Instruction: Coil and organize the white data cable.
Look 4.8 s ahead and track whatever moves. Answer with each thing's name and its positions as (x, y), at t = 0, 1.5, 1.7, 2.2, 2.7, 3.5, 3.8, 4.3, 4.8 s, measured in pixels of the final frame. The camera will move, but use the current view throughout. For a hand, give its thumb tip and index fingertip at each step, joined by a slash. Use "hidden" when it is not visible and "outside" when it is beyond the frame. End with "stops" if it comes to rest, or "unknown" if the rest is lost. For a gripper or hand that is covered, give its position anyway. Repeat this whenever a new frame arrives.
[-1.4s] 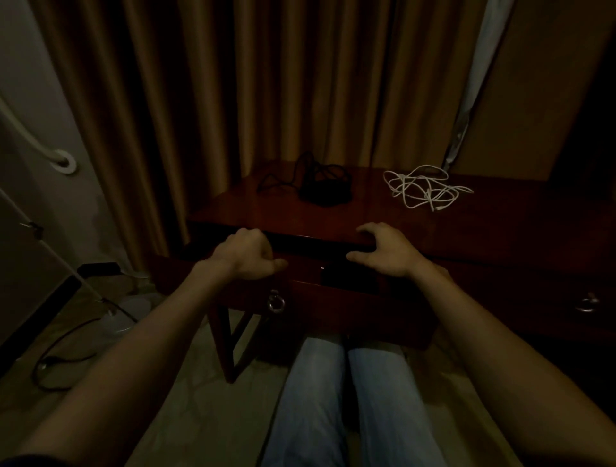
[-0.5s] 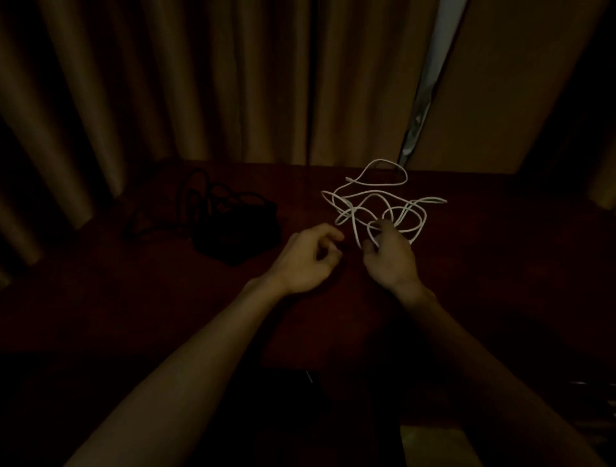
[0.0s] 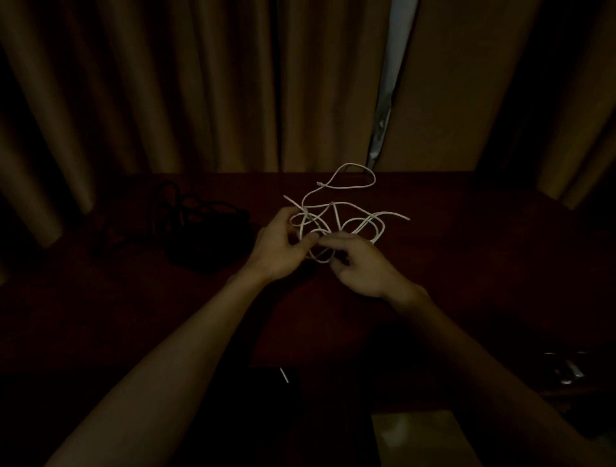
white data cable: (337, 218) (339, 223) (327, 214) (309, 227) (309, 242) stops
left hand: (315, 234)/(306, 210) (332, 259)/(326, 274) (335, 228)/(329, 251) (270, 157)/(284, 172) (272, 137)/(293, 155) (284, 148)/(297, 164) (297, 145)/(309, 167) (287, 154)/(295, 167) (265, 135)/(277, 146)
right hand: (335, 261)/(314, 249) (362, 260)/(360, 262) (336, 247)/(332, 236) (309, 253)/(306, 226) (297, 156)/(294, 161) (294, 135)/(286, 135) (295, 149)/(283, 139) (301, 155)/(295, 153) (289, 135)/(284, 145)

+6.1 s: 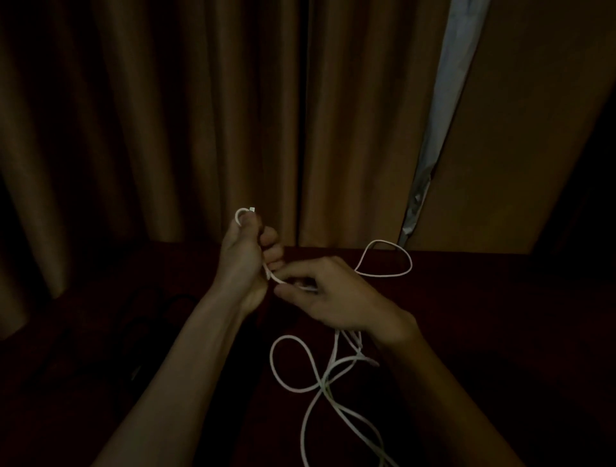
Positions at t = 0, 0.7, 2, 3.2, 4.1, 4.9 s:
white data cable: (329, 364) (365, 345) (387, 329) (354, 355) (360, 337) (361, 330)
left hand: (249, 209)/(259, 226) (312, 252)/(320, 264) (341, 270)/(338, 298) (309, 248)/(313, 223) (311, 238)/(320, 263) (318, 240)/(328, 265)
right hand: (277, 284)/(269, 283) (320, 264)/(314, 264) (340, 232)/(328, 231) (302, 231)/(320, 275) (317, 241)/(312, 266) (326, 235)/(308, 235)

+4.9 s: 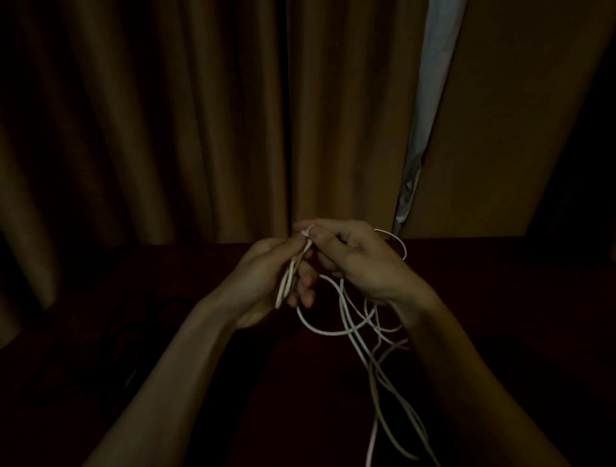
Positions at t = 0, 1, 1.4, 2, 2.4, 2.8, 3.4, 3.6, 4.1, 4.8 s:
white data cable: (354, 323) (346, 325) (350, 315) (356, 326) (337, 329) (348, 322) (356, 330) (358, 329) (353, 320) (347, 331)
left hand: (306, 234)/(317, 259) (293, 233)/(296, 246) (304, 234)/(315, 258) (305, 246)/(309, 264) (283, 230)/(295, 238) (300, 238)/(300, 254) (298, 231)/(300, 247) (302, 241)/(300, 244) (298, 230)/(310, 245) (300, 265)/(300, 244)
right hand: (313, 229)/(296, 230) (293, 217)/(282, 249) (309, 217)/(292, 245) (301, 242)/(280, 240) (289, 235)/(283, 259) (298, 221)/(289, 251) (303, 237)/(286, 250) (303, 223)/(296, 254) (311, 227)/(296, 246) (309, 231)/(312, 259)

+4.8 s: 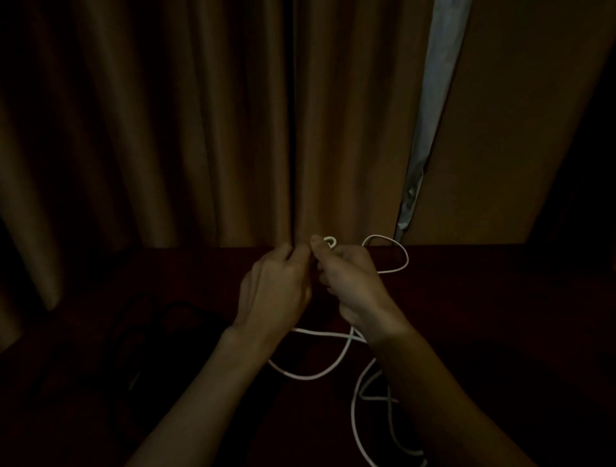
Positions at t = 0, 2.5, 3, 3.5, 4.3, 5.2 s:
white data cable: (351, 337) (347, 316) (362, 330) (338, 319) (341, 310) (336, 312)
right hand: (314, 237)/(317, 264) (309, 234)/(305, 264) (310, 272)/(298, 263) (309, 225)/(304, 236) (320, 229)/(319, 232) (320, 252)/(306, 244)

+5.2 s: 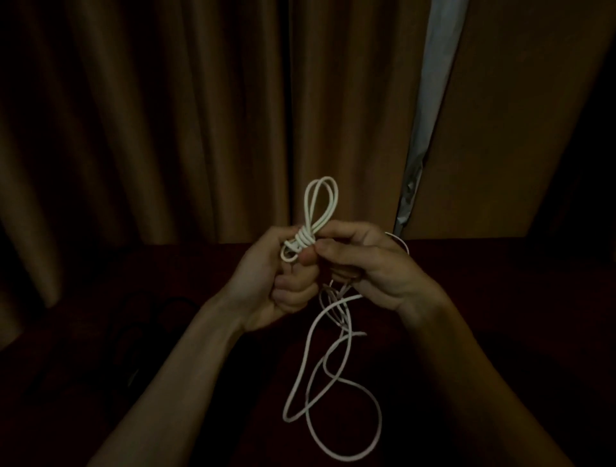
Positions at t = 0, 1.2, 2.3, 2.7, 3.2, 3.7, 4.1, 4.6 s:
white data cable: (333, 306) (338, 308) (336, 308) (338, 310) (342, 302) (351, 318) (345, 305) (351, 302)
left hand: (303, 228)/(304, 260) (302, 222)/(316, 242) (296, 225)/(303, 234) (300, 230)/(306, 248) (257, 229)/(269, 235) (287, 235)/(300, 242) (311, 233)/(328, 246) (310, 241)/(309, 238)
right hand: (316, 247)/(302, 239) (316, 224)/(313, 228) (309, 230)/(306, 248) (301, 249)/(314, 258) (362, 289)/(366, 279) (291, 255)/(292, 260) (313, 248)/(297, 238) (313, 240)/(320, 251)

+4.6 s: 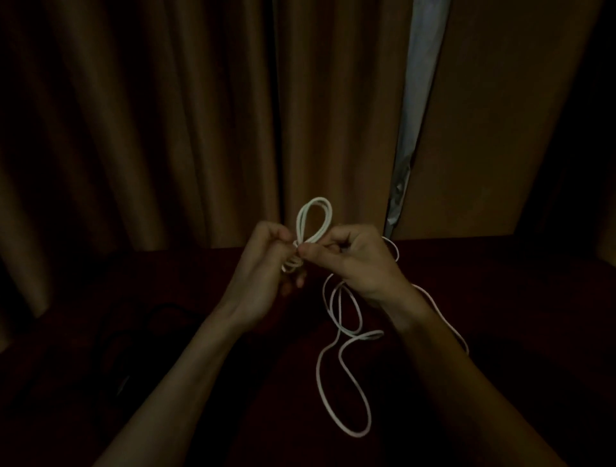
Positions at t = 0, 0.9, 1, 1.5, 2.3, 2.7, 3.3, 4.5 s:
white data cable: (337, 304) (329, 295) (329, 294) (333, 295) (330, 290) (327, 291) (322, 292) (321, 293)
left hand: (296, 245)/(295, 242) (295, 228)/(320, 243) (294, 227)/(335, 249) (304, 247)/(307, 241) (292, 226)/(313, 246) (313, 251)/(311, 234) (288, 223)/(303, 236) (285, 228)/(304, 239)
right hand: (299, 244)/(306, 255) (298, 234)/(297, 256) (299, 235)/(301, 255) (300, 220)/(305, 252) (305, 225)/(315, 249) (306, 220)/(321, 251) (304, 231)/(298, 239) (293, 243)/(293, 235)

